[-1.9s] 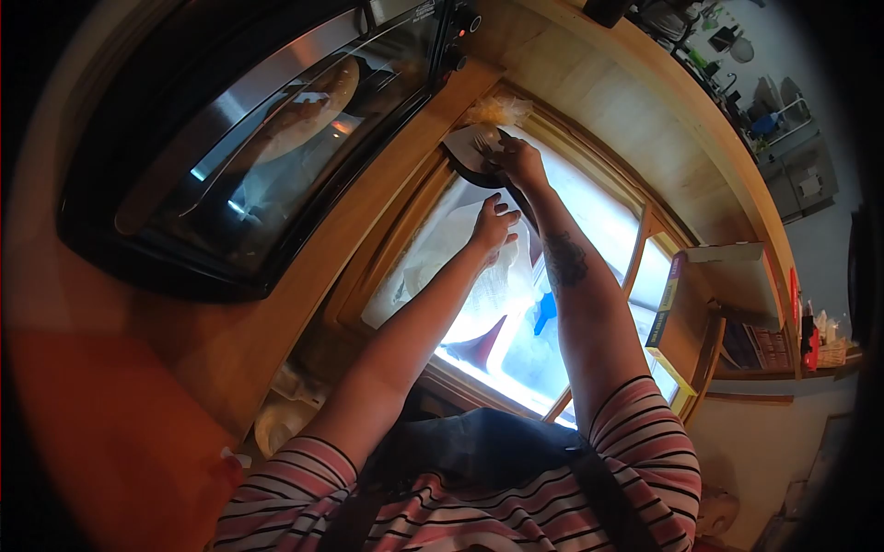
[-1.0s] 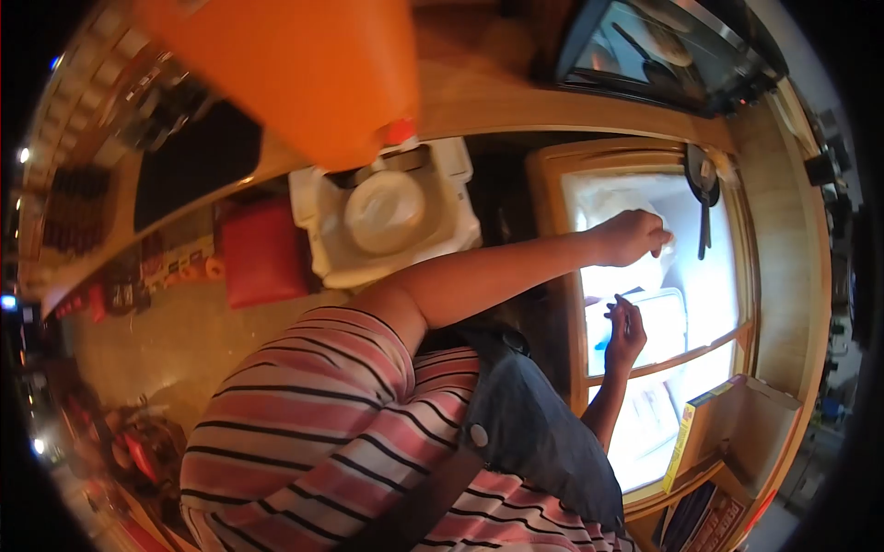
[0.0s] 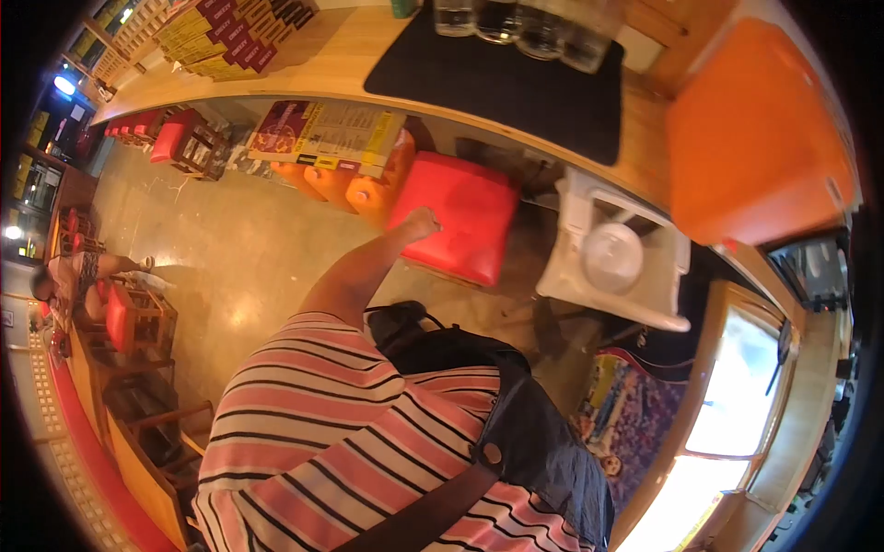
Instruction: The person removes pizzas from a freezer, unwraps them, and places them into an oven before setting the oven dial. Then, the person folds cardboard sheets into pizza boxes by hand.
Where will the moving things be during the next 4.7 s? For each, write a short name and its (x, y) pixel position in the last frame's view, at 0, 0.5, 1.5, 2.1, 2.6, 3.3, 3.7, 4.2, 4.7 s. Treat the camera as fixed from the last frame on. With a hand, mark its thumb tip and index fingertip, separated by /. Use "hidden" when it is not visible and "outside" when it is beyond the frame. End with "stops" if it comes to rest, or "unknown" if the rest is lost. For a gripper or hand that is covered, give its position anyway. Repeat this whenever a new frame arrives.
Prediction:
red and yellow printed cardboard pizza box sheet: (325, 135) (325, 135) (316, 149) (321, 157) (315, 150) (305, 148) (310, 195) (283, 173) (366, 166)
left hand: (445, 228)/(435, 224) (304, 249)/(299, 247) (264, 131)/(265, 130) (260, 137)/(261, 138) (251, 115)/(256, 123) (239, 111)/(250, 122) (267, 127)/(274, 138) (301, 137)/(315, 127) (343, 146)/(357, 141)
right hand: (550, 419)/(555, 415) (455, 372)/(457, 371) (346, 160)/(367, 160) (367, 166)/(387, 174) (368, 165)/(380, 172) (332, 181)/(343, 180) (274, 280)/(289, 279) (203, 215)/(206, 221) (227, 160)/(225, 157)

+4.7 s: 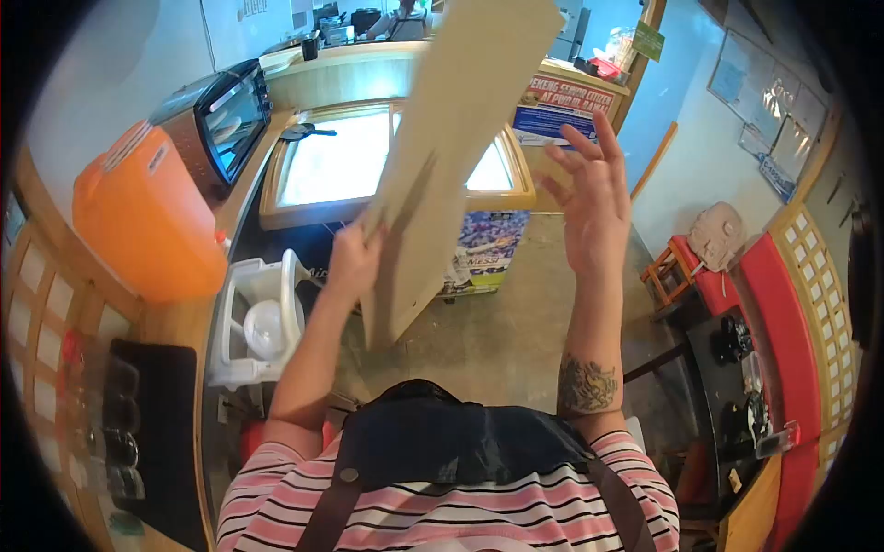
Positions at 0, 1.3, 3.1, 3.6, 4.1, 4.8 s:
red and yellow printed cardboard pizza box sheet: (445, 166) (451, 73) hidden (412, 93) (403, 128) (402, 145)
left hand: (388, 231)/(379, 216) (483, 56)/(480, 37) unknown
right hand: (594, 165)/(587, 121) (437, 107)/(433, 116) unknown

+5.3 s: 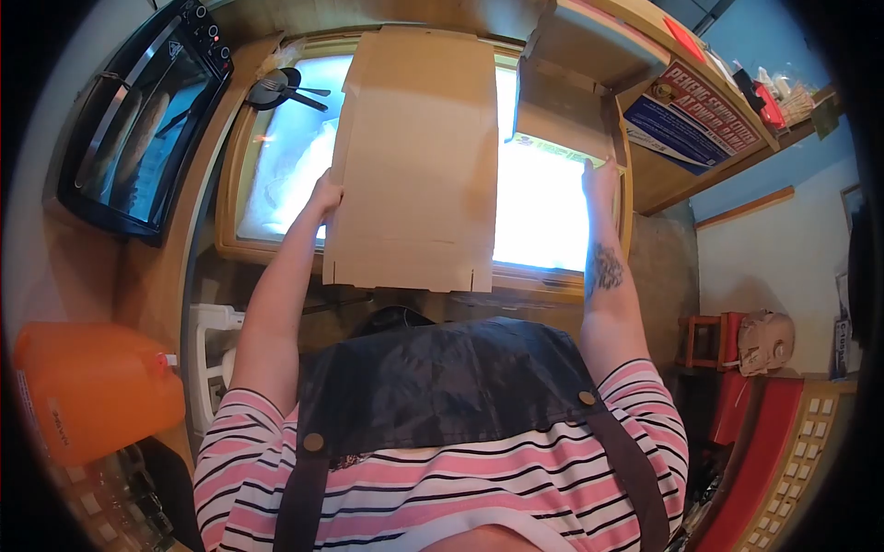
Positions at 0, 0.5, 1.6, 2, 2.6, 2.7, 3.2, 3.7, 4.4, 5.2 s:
red and yellow printed cardboard pizza box sheet: (417, 163) (409, 174) (398, 192) (405, 186) (413, 172) (411, 170) (407, 179) (409, 179) (405, 173) (407, 159)
left hand: (347, 186)/(345, 170) (345, 208)/(338, 181) (325, 285)/(325, 262) (324, 282)/(334, 262) (358, 276)/(370, 263) (355, 272)/(364, 262) (319, 249)/(319, 224) (326, 244)/(336, 239) (322, 257)/(333, 243) (363, 258)/(372, 245)
right hand: (592, 156)/(610, 157) (474, 224)/(493, 218) (485, 285)/(488, 252) (484, 296)/(473, 283) (477, 290)/(478, 280) (472, 287)/(476, 277) (486, 275)/(494, 252) (488, 264)/(480, 252) (473, 281)/(465, 267) (469, 248)/(479, 243)

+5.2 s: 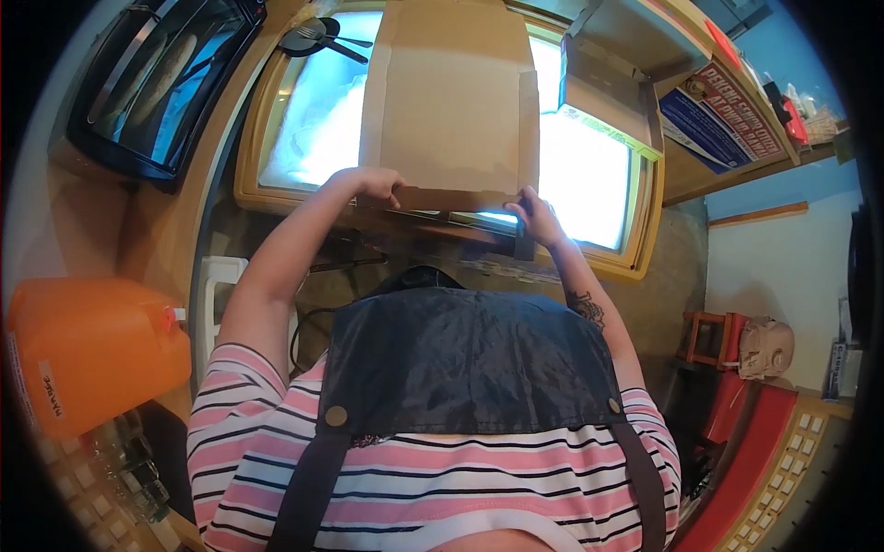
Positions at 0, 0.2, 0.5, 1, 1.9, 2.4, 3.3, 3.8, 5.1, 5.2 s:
red and yellow printed cardboard pizza box sheet: (452, 113) (453, 109) (455, 109) (455, 105) (453, 115) (456, 124) (464, 126) (457, 130) (463, 128) (464, 123)
left hand: (398, 209)/(407, 197) (392, 202)/(399, 181) (413, 203)/(431, 178) (368, 216)/(372, 192) (409, 235)/(398, 222) (389, 225)/(397, 218) (379, 231)/(395, 226) (380, 229)/(391, 227) (425, 239)/(436, 212) (428, 240)/(437, 217)
right hand: (507, 208)/(517, 204) (507, 193)/(518, 193) (509, 198)/(517, 194) (492, 203)/(494, 199) (468, 223)/(470, 218) (528, 252)/(522, 238) (520, 242)/(520, 237) (510, 241)/(507, 232) (466, 227)/(471, 221) (469, 230)/(475, 218)

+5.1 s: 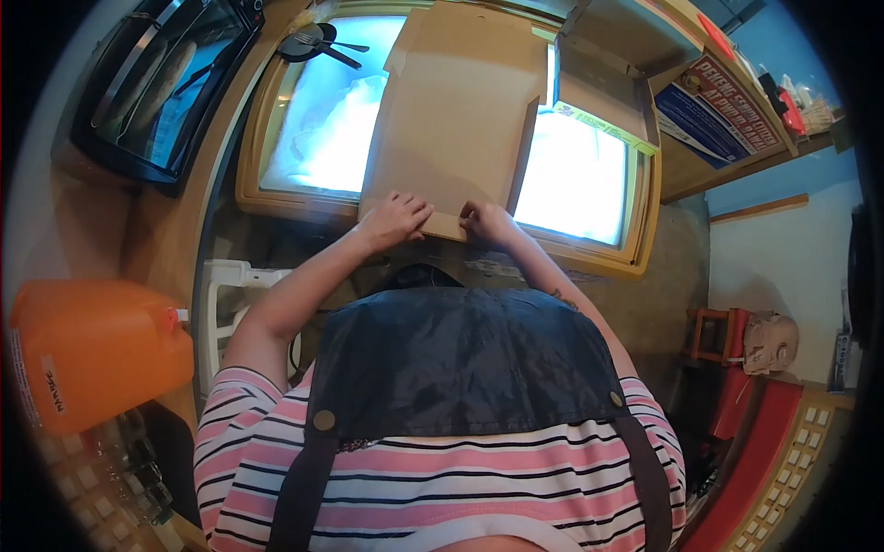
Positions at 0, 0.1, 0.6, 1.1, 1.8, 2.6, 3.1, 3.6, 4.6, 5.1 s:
red and yellow printed cardboard pizza box sheet: (456, 127) (456, 122) (450, 117) (452, 109) (456, 96) (457, 84) (444, 58) (454, 64) (446, 60) (448, 77)
left hand: (421, 237)/(430, 209) (424, 237)/(432, 215) (422, 234)/(412, 226) (433, 223)/(421, 204) (389, 61)/(401, 77) (401, 75)/(400, 53) (366, 31)/(367, 25) (396, 52)/(395, 46) (396, 44)/(396, 33) (388, 53)/(392, 52)
right hand: (461, 224)/(467, 219) (463, 227)/(469, 215) (480, 241)/(477, 233) (472, 229)/(483, 217) (526, 77)/(523, 95) (524, 70)/(519, 73) (516, 73)/(517, 59) (516, 80)/(520, 70) (516, 54)/(523, 42) (536, 64)/(535, 52)

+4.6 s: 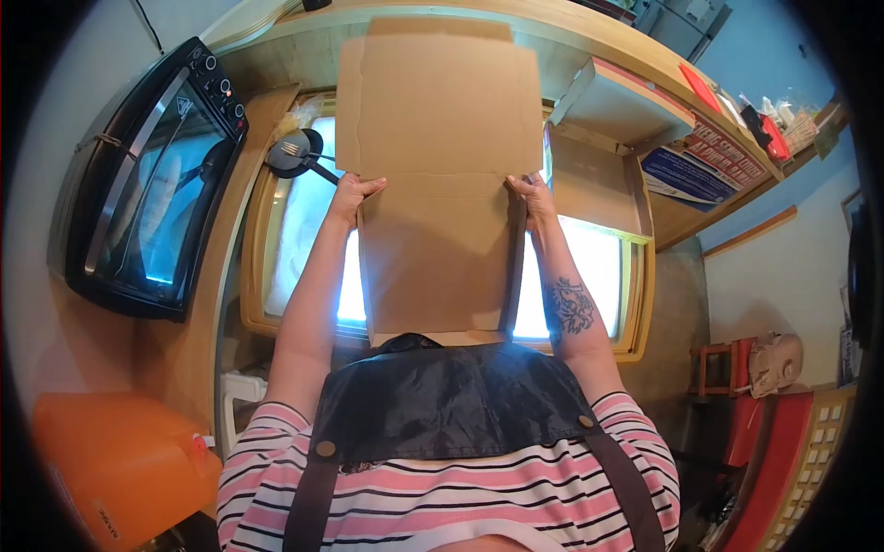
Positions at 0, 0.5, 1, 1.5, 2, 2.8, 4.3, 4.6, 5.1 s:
red and yellow printed cardboard pizza box sheet: (439, 193) (443, 215) (444, 192) (450, 200) (450, 203) (462, 272) (451, 276) (448, 279) (441, 257)
left hand: (386, 180)/(385, 163) (379, 189)/(383, 186) (378, 179)/(384, 163) (392, 196)/(392, 175) (384, 183)/(387, 176) (383, 200)/(392, 189) (373, 227)/(375, 203) (355, 246)/(377, 244) (371, 248)/(370, 226)
right hand: (509, 178)/(515, 159) (530, 192)/(529, 174) (514, 189)/(518, 173) (508, 195)/(511, 184) (506, 203)/(518, 182) (534, 241)/(542, 216) (523, 252)/(524, 222) (545, 281)/(535, 248) (498, 260)/(512, 232)

